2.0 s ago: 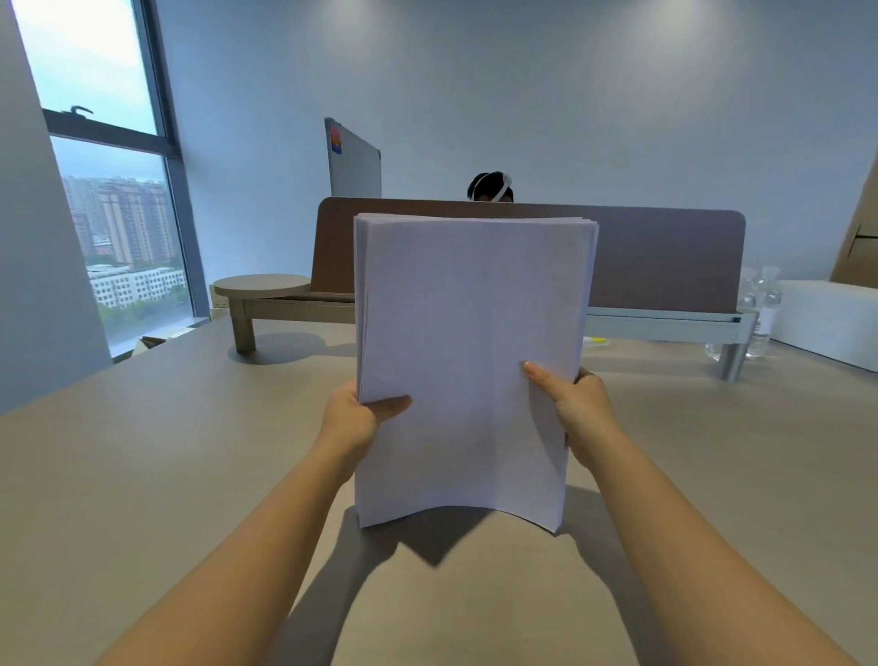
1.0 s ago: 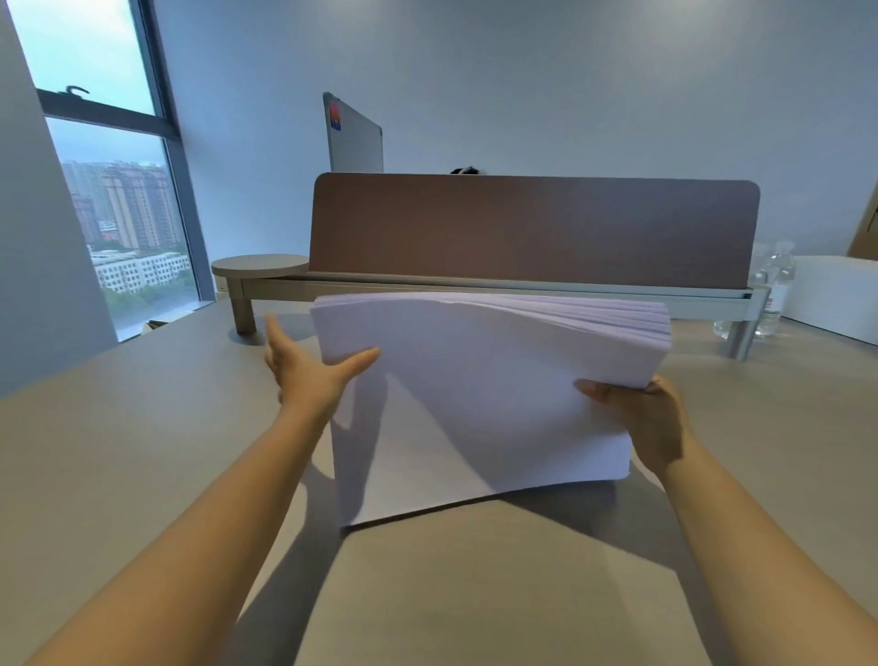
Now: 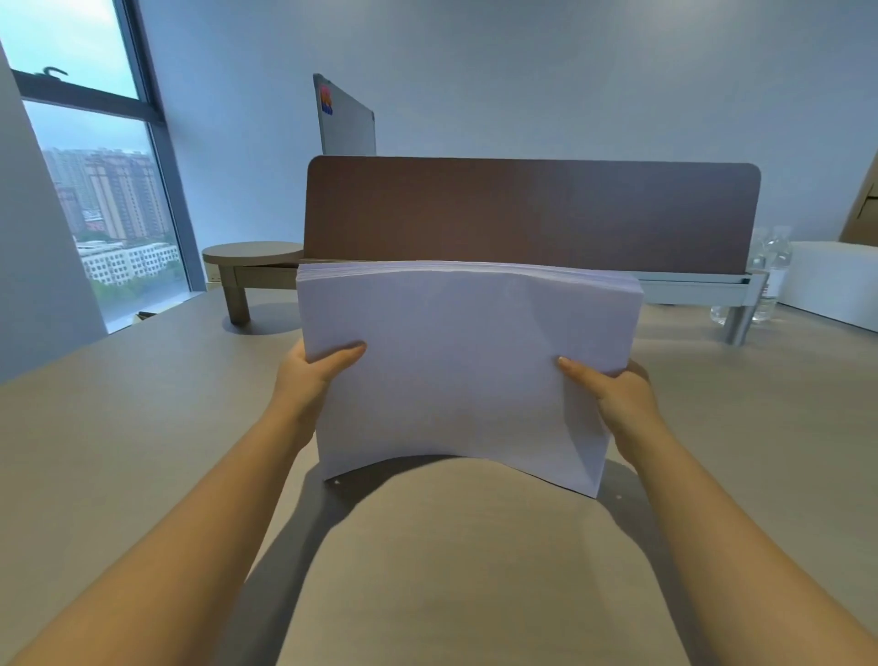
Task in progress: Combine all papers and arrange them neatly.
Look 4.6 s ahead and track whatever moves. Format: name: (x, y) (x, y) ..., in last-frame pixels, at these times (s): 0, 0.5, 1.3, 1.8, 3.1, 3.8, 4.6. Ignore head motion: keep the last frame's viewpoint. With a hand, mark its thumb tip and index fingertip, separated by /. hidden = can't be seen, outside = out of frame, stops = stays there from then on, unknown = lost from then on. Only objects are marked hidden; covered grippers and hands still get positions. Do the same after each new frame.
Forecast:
stack of white paper: (466, 368) (467, 324) (469, 353) (464, 361) (420, 388) (484, 331) (475, 333)
left hand: (360, 335)/(348, 320) (353, 301)/(344, 291) (360, 321)/(352, 308) (363, 334)/(359, 332) (345, 333)/(335, 312) (411, 318)/(410, 303) (403, 310)/(394, 297)
right hand: (555, 358)/(566, 346) (562, 316)/(580, 310) (562, 330)/(581, 321) (560, 350)/(573, 344) (453, 333)/(459, 322) (543, 326)/(556, 312) (531, 320)/(551, 311)

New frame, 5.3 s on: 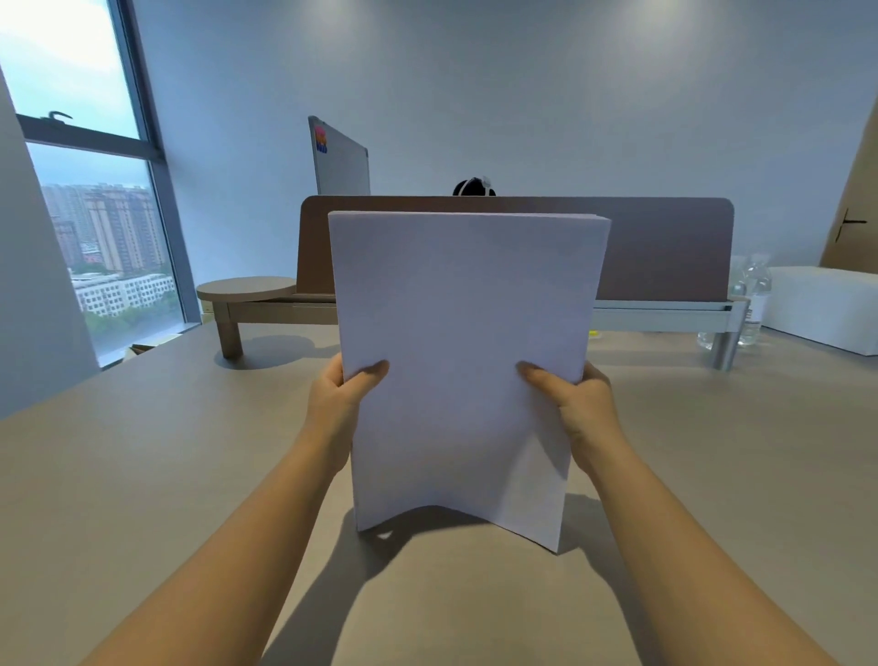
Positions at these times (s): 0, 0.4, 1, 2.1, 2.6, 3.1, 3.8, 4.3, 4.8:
stack of white paper: (464, 371) (458, 342) (461, 374) (405, 412) (444, 427) (460, 416) (455, 413) (454, 417) (448, 411)
left hand: (382, 351)/(385, 341) (373, 321)/(371, 310) (388, 346)/(383, 338) (375, 358)/(368, 334) (386, 377)/(333, 310) (353, 372)/(339, 362) (345, 379)/(336, 361) (342, 358)/(328, 339) (342, 370)/(327, 357)
right hand: (517, 364)/(530, 355) (518, 324)/(535, 314) (519, 357)/(536, 349) (492, 337)/(558, 284) (530, 388)/(534, 385) (555, 393)/(570, 381) (545, 401)/(562, 390) (558, 376)/(571, 367) (542, 394)/(560, 384)

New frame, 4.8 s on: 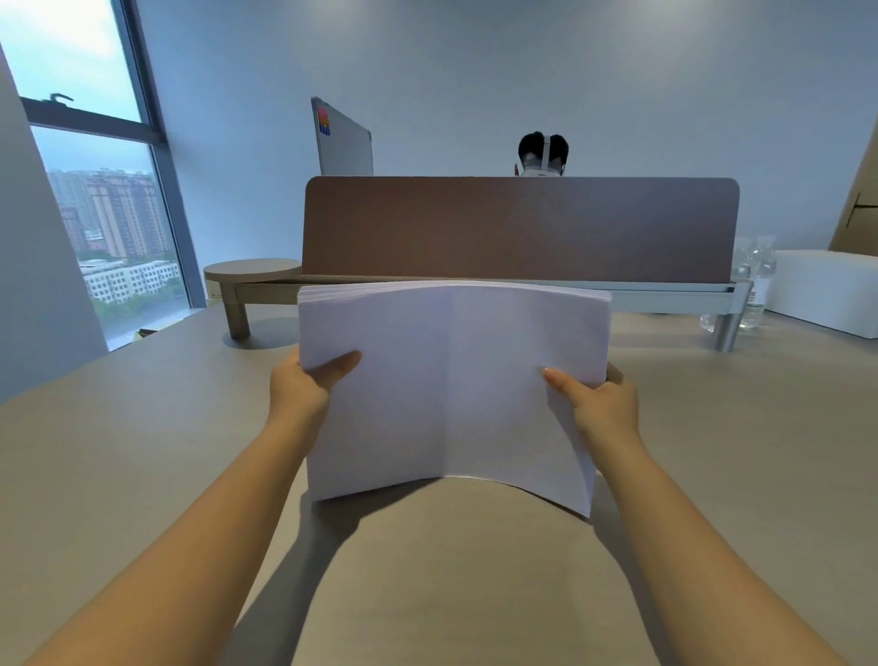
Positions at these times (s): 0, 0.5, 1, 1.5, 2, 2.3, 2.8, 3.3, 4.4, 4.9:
stack of white paper: (451, 384) (458, 396) (437, 391) (416, 409) (439, 365) (457, 316) (456, 344) (467, 349) (471, 345) (460, 360)
left hand: (349, 344)/(334, 332) (349, 354)/(335, 334) (340, 323)/(328, 313) (361, 320)/(351, 297) (369, 342)/(359, 341) (376, 287)/(372, 279) (389, 329)/(380, 313) (384, 311)/(380, 299) (399, 336)/(396, 320) (415, 336)/(414, 335)
right hand: (542, 368)/(560, 358) (558, 361)/(574, 354) (534, 358)/(600, 318) (443, 339)/(455, 332) (496, 344)/(508, 334) (518, 302)/(532, 297) (509, 350)/(522, 341) (521, 331)/(534, 329) (531, 339)/(542, 329) (501, 339)/(503, 331)

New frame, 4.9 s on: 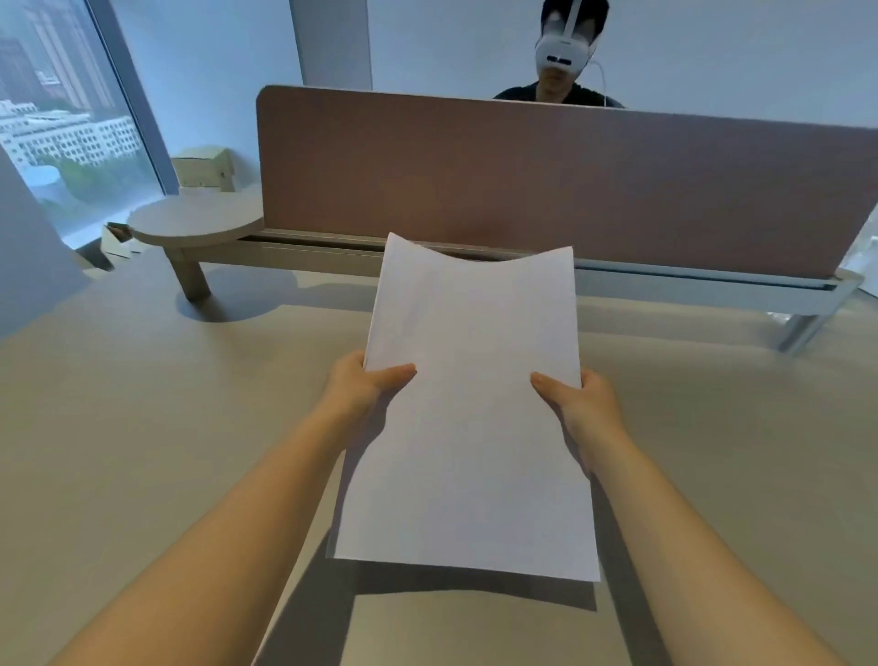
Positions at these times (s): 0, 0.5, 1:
stack of white paper: (472, 405) (481, 446) (480, 416)
left hand: (414, 370)/(411, 365) (432, 407)/(419, 411) (431, 382)/(405, 382)
right hand: (530, 377)/(533, 361) (525, 422)/(529, 416) (527, 392)/(555, 396)

